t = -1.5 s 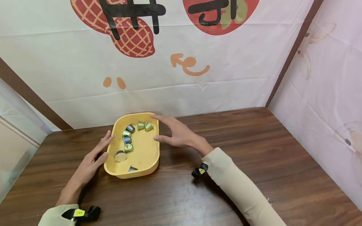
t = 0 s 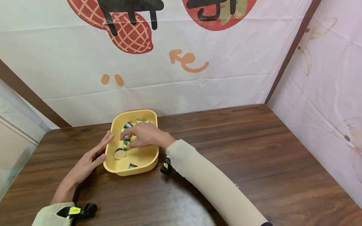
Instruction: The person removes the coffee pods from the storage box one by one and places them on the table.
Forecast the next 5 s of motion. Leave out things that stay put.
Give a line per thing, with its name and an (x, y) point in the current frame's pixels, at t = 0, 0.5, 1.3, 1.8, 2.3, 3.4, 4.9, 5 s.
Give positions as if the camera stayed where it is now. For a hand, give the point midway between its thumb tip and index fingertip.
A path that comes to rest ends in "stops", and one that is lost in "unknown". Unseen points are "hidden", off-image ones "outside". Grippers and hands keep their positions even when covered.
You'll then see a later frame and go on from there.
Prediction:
green coffee pod: (127, 144) (127, 144) (127, 146) (127, 146) (128, 136) (159, 117) (177, 121) (177, 120)
right hand: (118, 144) (117, 145) (118, 147) (119, 147) (120, 138) (151, 118) (168, 121) (169, 121)

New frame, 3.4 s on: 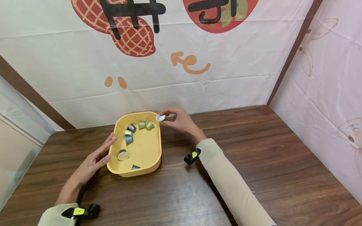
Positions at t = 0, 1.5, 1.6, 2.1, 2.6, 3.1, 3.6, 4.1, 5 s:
green coffee pod: (162, 118) (179, 122) stops
right hand: (153, 119) (171, 122) (171, 122) (173, 123) (172, 123) (171, 122) (167, 116) (152, 120) (126, 146)

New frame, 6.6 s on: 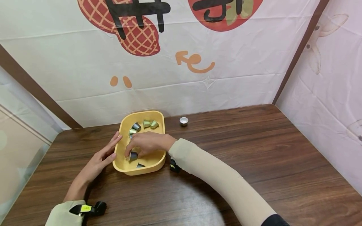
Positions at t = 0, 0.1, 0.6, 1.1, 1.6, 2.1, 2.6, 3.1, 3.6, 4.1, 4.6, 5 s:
dark blue coffee pod: (133, 156) (133, 156) (134, 154) (136, 153) (136, 153) (142, 144) (153, 128) (171, 117) (184, 116) (193, 117) (194, 119) (193, 120)
right hand: (126, 158) (125, 158) (125, 157) (129, 156) (131, 155) (135, 146) (146, 131) (163, 120) (177, 118) (185, 118) (186, 120) (186, 121)

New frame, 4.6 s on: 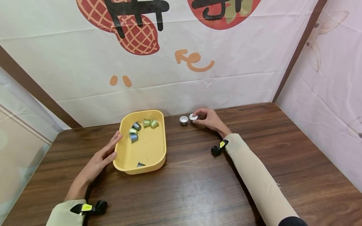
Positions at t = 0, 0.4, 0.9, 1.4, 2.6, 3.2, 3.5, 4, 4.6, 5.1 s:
dark blue coffee pod: (140, 164) (140, 164) (140, 164) (140, 164) (140, 164) (140, 164) (140, 164) (140, 164) (135, 157) (139, 146)
right hand: (186, 119) (186, 120) (186, 121) (188, 114) (143, 136) (133, 148) (130, 153) (125, 164) (121, 160) (124, 154)

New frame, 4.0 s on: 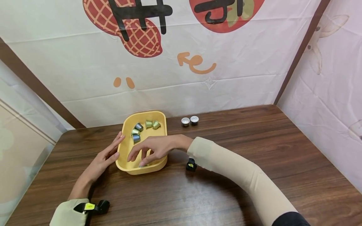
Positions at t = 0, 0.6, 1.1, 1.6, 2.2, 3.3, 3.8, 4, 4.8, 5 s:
dark blue coffee pod: (142, 164) (138, 158) (141, 146) (139, 151) (137, 156) (136, 153) (136, 153) (136, 151) (142, 134) (150, 128)
right hand: (128, 164) (124, 160) (126, 154) (133, 150) (127, 156) (127, 153) (126, 154) (127, 152) (136, 136) (143, 130)

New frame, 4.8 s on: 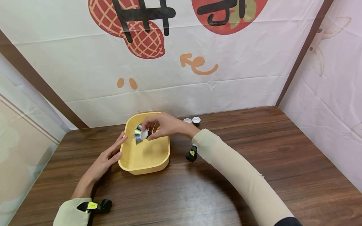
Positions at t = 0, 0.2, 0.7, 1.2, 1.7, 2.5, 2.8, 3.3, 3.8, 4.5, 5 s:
dark blue coffee pod: (145, 134) (152, 128) (177, 114) (196, 113) (204, 114) (205, 120) stops
right hand: (138, 136) (145, 130) (170, 116) (190, 115) (197, 116) (198, 121) (198, 121) (198, 121) (199, 116) (168, 120) (140, 134)

